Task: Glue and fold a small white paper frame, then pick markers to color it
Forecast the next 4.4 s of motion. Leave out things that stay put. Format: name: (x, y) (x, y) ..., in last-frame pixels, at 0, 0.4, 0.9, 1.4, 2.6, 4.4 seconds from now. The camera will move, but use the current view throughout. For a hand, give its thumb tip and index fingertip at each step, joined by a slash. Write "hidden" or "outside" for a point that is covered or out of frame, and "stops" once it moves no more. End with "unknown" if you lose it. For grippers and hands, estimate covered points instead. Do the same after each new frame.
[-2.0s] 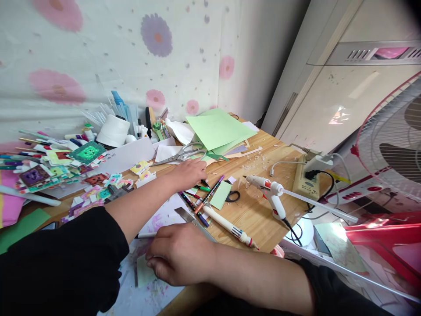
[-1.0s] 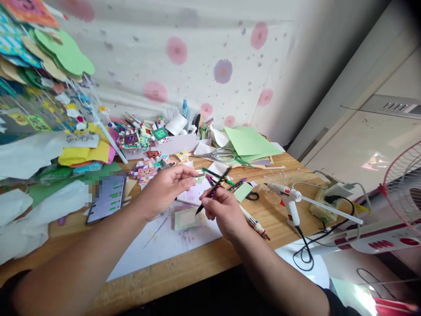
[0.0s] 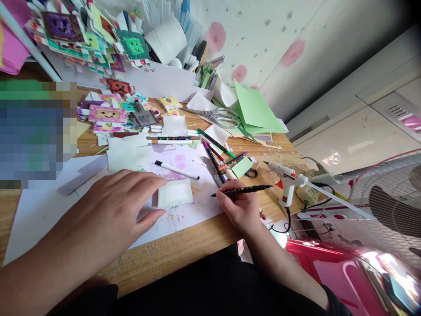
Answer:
black patterned brush pen: (243, 190) (240, 198) (231, 191) (259, 190) (239, 191) (223, 195)
right hand: (220, 194)/(219, 197) (218, 196)/(219, 199) (217, 203)/(217, 176) (247, 193)/(231, 185) (226, 188)/(223, 197) (243, 174)/(233, 172)

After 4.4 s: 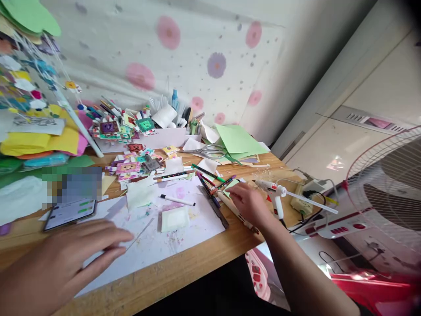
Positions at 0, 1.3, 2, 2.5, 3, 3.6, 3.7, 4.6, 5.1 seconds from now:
black marker with purple cap: (225, 183) (158, 196) (161, 203) (165, 207) stops
white marker with teal bands: (174, 177) (174, 177) (174, 177) (174, 177) (167, 188) (166, 182) (161, 179) (161, 174) (186, 208)
right hand: (230, 194)/(222, 194) (190, 181)/(184, 185) (183, 167)/(183, 162) (173, 171)/(172, 165) (167, 186)/(164, 187) (189, 169)/(192, 175) (182, 169)/(186, 176) outside (173, 202)/(174, 213)

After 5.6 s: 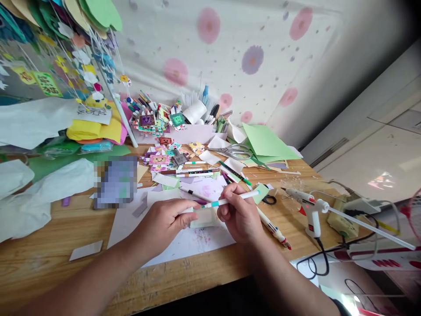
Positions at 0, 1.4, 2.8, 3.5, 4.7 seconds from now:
white marker with teal bands: (220, 202) (213, 214) (218, 212) (219, 210) (231, 208)
left hand: (197, 212)/(200, 210) (201, 224)/(199, 218) (198, 218)/(194, 225) (194, 223)/(188, 223) (181, 218)/(191, 219)
right hand: (225, 190)/(227, 198) (201, 218)/(207, 216) (210, 211)/(208, 215) (211, 204)/(213, 212) (224, 200)/(224, 209)

